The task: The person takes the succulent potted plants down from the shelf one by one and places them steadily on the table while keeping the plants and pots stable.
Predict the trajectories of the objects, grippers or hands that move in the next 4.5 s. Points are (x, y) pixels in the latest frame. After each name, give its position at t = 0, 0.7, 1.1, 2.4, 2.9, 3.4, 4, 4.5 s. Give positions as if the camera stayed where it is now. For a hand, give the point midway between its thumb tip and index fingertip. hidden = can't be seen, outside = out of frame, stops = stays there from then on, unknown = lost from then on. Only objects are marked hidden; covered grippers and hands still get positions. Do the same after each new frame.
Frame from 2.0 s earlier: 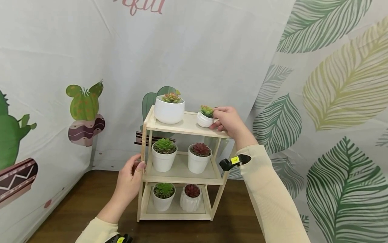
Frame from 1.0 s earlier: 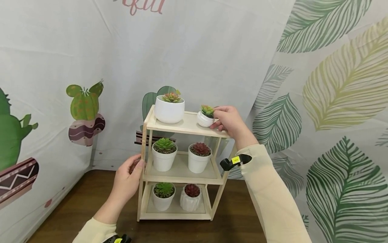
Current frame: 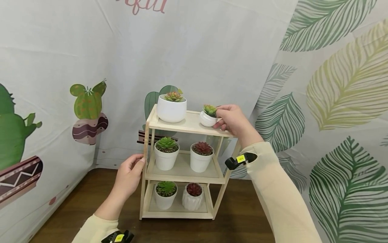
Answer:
small white ribbed pot with succulent: (209, 117) (209, 118) (213, 116) (249, 118) (259, 127) (264, 138) (263, 153) (257, 163)
right hand: (210, 112) (211, 112) (215, 111) (251, 113) (260, 122) (265, 134) (264, 148) (258, 158)

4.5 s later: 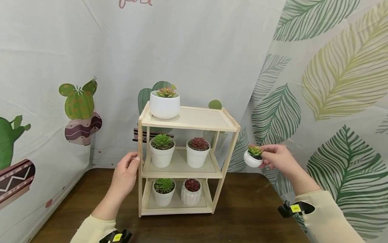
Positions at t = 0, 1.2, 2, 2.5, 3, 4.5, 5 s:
small white ribbed pot with succulent: (253, 157) (244, 179) (241, 193) (239, 201) (239, 208) (240, 213) (239, 213)
right hand: (255, 152) (245, 174) (241, 189) (240, 198) (239, 204) (240, 209) (239, 209)

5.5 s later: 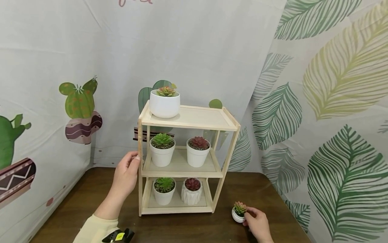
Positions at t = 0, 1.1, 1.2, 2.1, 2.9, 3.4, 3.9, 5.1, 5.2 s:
left hand: (137, 154) (137, 153) (138, 153) (137, 153) (136, 151) (134, 147) (132, 140) (147, 84) (149, 84)
right hand: (241, 209) (246, 207) (246, 204) (233, 177) (226, 150) (225, 151) stops

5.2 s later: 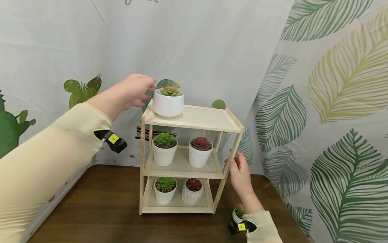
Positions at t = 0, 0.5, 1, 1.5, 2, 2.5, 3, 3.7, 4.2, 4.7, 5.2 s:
large round white pot with succulent: (169, 103) (169, 103) (169, 103) (169, 103) (169, 103) (169, 103) (169, 103) (169, 102) (171, 98) (167, 90) (158, 85)
left hand: (152, 83) (154, 86) (156, 90) (155, 90) (155, 91) (156, 90) (156, 90) (154, 94) (156, 91) (153, 83) (144, 76)

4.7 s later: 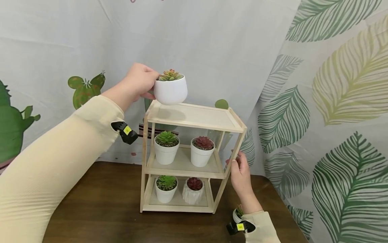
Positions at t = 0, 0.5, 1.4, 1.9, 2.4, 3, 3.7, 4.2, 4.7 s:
large round white pot with succulent: (170, 88) (162, 84) (140, 84) (135, 88) (130, 91) (118, 101) (109, 115) (108, 123) (104, 132)
left hand: (156, 81) (148, 75) (129, 73) (124, 74) (117, 76) (104, 86) (95, 99) (95, 107) (92, 117)

